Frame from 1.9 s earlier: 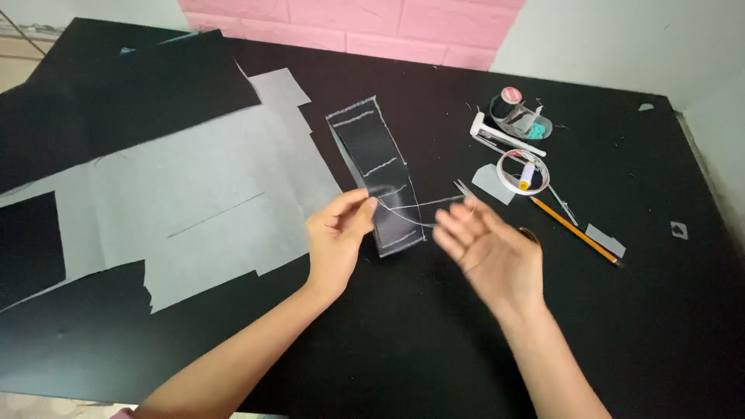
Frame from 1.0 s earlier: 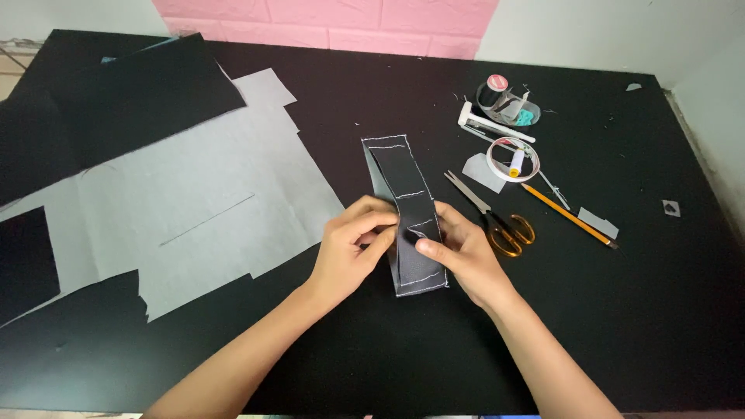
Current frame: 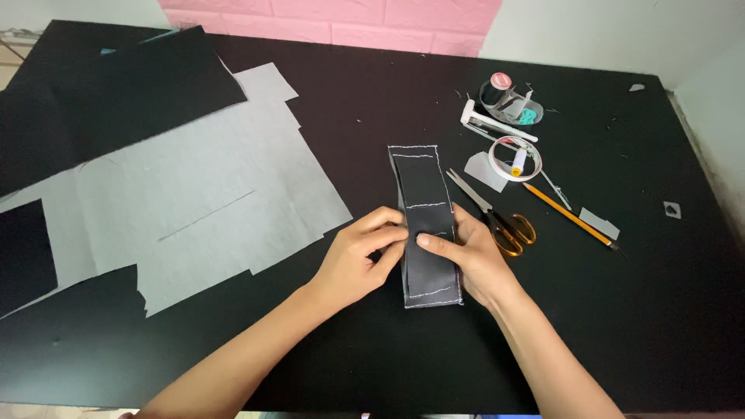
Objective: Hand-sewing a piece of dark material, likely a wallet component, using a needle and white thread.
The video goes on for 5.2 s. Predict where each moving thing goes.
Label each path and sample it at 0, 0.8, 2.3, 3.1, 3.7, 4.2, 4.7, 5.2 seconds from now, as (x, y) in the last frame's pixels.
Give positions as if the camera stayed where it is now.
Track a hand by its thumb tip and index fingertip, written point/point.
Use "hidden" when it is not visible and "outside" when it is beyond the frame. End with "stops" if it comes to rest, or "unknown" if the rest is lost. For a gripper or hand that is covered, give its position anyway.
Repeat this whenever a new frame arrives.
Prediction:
black stitched wallet piece: (426, 226) (459, 205) (416, 195) (408, 211) (448, 201) (444, 207) (452, 213) (453, 218)
needle with white thread: (379, 213) (310, 175) (568, 208) (477, 225) (441, 238) (440, 237) (440, 246) (442, 254)
left hand: (402, 239)/(416, 237) (217, 146)/(235, 154) (406, 224)/(384, 199) (385, 201)/(400, 197) (422, 220)/(431, 220) (418, 224)/(426, 224) (424, 244)/(431, 238) (432, 256)/(432, 244)
right hand: (415, 236)/(418, 209) (472, 196)/(489, 223) (656, 177)/(658, 166) (553, 181)/(544, 174) (442, 245)/(438, 239) (445, 250)/(444, 237) (447, 255)/(444, 250) (449, 256)/(447, 257)

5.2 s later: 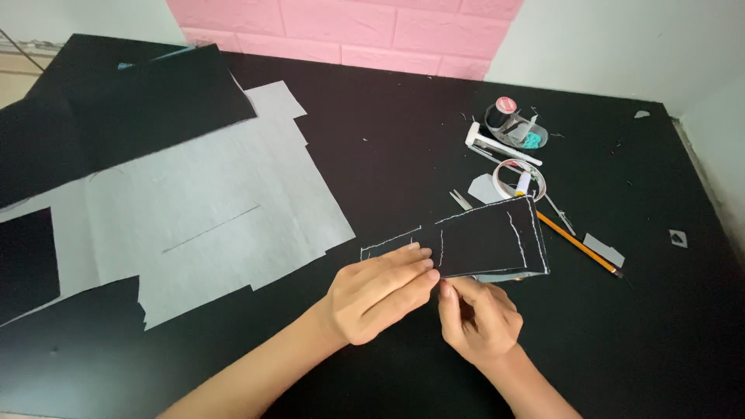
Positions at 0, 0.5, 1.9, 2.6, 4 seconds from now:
black stitched wallet piece: (454, 247) (455, 253) (450, 241) (384, 222) (390, 212)
needle with white thread: (442, 279) (442, 284) (442, 273) (398, 207) (432, 274)
left hand: (432, 283)/(432, 272) (435, 287)/(433, 276) (430, 287)/(433, 274) (377, 208)/(390, 215) (389, 219)/(387, 204)
right hand: (450, 282)/(448, 282) (447, 289)/(447, 290) (449, 274)/(444, 274) (534, 244)/(526, 227) (453, 268)/(441, 271)

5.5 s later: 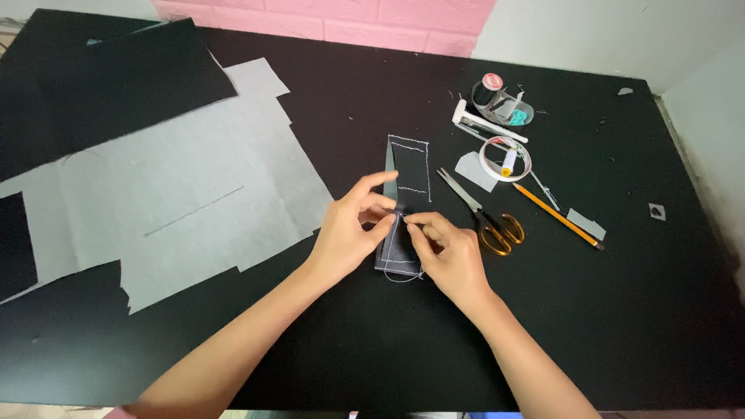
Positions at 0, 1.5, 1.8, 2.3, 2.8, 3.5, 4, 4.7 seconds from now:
black stitched wallet piece: (404, 204) (402, 206) (398, 211) (403, 230) (396, 232) (377, 203) (432, 215) (425, 244)
needle with white thread: (398, 227) (403, 235) (401, 239) (412, 241) (403, 238) (389, 201) (376, 188) (377, 246)
left hand: (391, 219)/(395, 174) (399, 218)/(388, 164) (401, 222)/(394, 178) (408, 228)/(391, 168) (403, 218)/(382, 164) (366, 186)/(345, 156) (338, 164)/(319, 133) (398, 218)/(386, 171)
right hand: (414, 229)/(407, 221) (417, 228)/(407, 232) (417, 229)/(409, 231) (428, 223)/(424, 237) (417, 224)/(414, 238) (447, 209)/(433, 199) (443, 202)/(436, 200) (432, 208)/(422, 197)

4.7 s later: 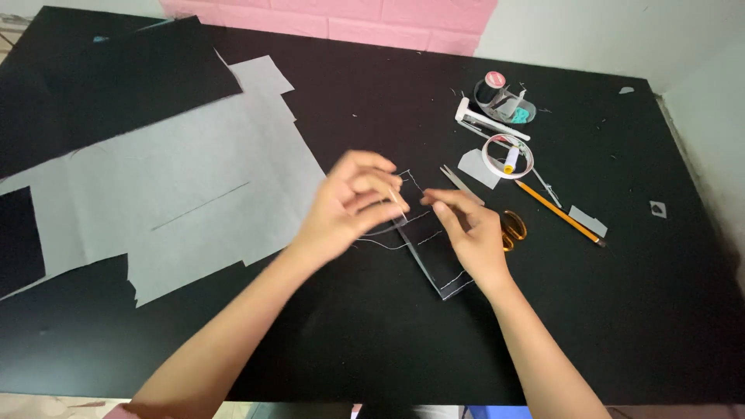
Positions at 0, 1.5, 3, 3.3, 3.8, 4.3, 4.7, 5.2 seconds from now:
black stitched wallet piece: (428, 239) (399, 216) (431, 209) (430, 213) (433, 213) (434, 216) (439, 221) (436, 205)
needle with white thread: (382, 239) (477, 227) (415, 222) (424, 238) (425, 238) (428, 246) (438, 257) (430, 232)
left hand: (402, 211)/(391, 165) (397, 217)/(387, 216) (411, 221)/(412, 216) (417, 232)/(424, 235) (412, 229)/(412, 235) (417, 239)/(415, 237) (419, 258)/(422, 249) (420, 245)/(421, 228)
right hand: (436, 202)/(425, 192) (560, 171)/(558, 163) (426, 226)/(417, 220) (435, 237)/(424, 239) (433, 242)/(428, 238) (437, 248)/(434, 246) (452, 250)/(442, 265) (433, 234)/(430, 246)

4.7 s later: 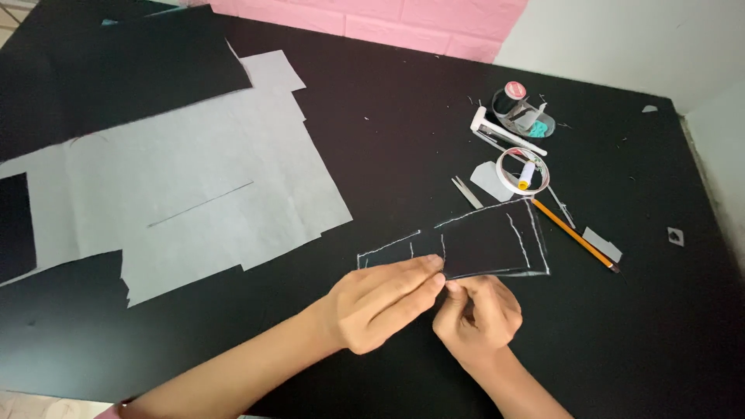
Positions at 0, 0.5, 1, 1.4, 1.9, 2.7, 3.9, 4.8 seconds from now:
black stitched wallet piece: (454, 249) (451, 229) (418, 271) (410, 257) (379, 219) (389, 231) (436, 221) (437, 216)
needle with white thread: (447, 280) (441, 254) (417, 251) (463, 229) (457, 231) (416, 275) (421, 237) (424, 242)
left hand: (431, 287)/(434, 279) (431, 270)/(433, 253) (417, 237)/(417, 244) (412, 234)/(411, 243) (367, 206)/(371, 209) (371, 220)/(364, 195) (414, 233)/(419, 222) (419, 243)/(422, 244)
right hand: (463, 274)/(451, 289) (444, 257)/(440, 269) (431, 253)/(431, 247) (541, 209)/(532, 214) (586, 202)/(584, 201) (487, 227)/(473, 208) (430, 248)/(424, 241) (433, 247)/(422, 252)

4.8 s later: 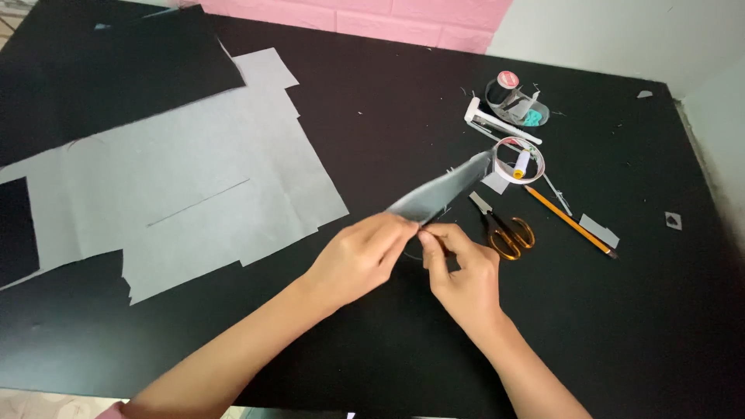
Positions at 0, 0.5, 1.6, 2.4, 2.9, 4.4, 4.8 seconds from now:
black stitched wallet piece: (428, 204) (429, 206) (423, 255) (420, 278) (420, 274) (415, 301) (414, 299)
needle with white thread: (418, 230) (416, 228) (453, 229) (472, 243) (417, 242) (406, 268) (407, 258)
left hand: (412, 232)/(415, 232) (402, 228)/(411, 232) (407, 243)/(406, 249) (397, 252)/(398, 259) (402, 246)/(395, 247) (402, 269)/(401, 271) (403, 258)/(399, 260)
right hand: (426, 235)/(416, 240) (423, 232)/(418, 240) (522, 194)/(512, 195) (556, 180)/(553, 173) (425, 240)/(416, 238) (417, 259)/(412, 271) (415, 257)/(409, 265)

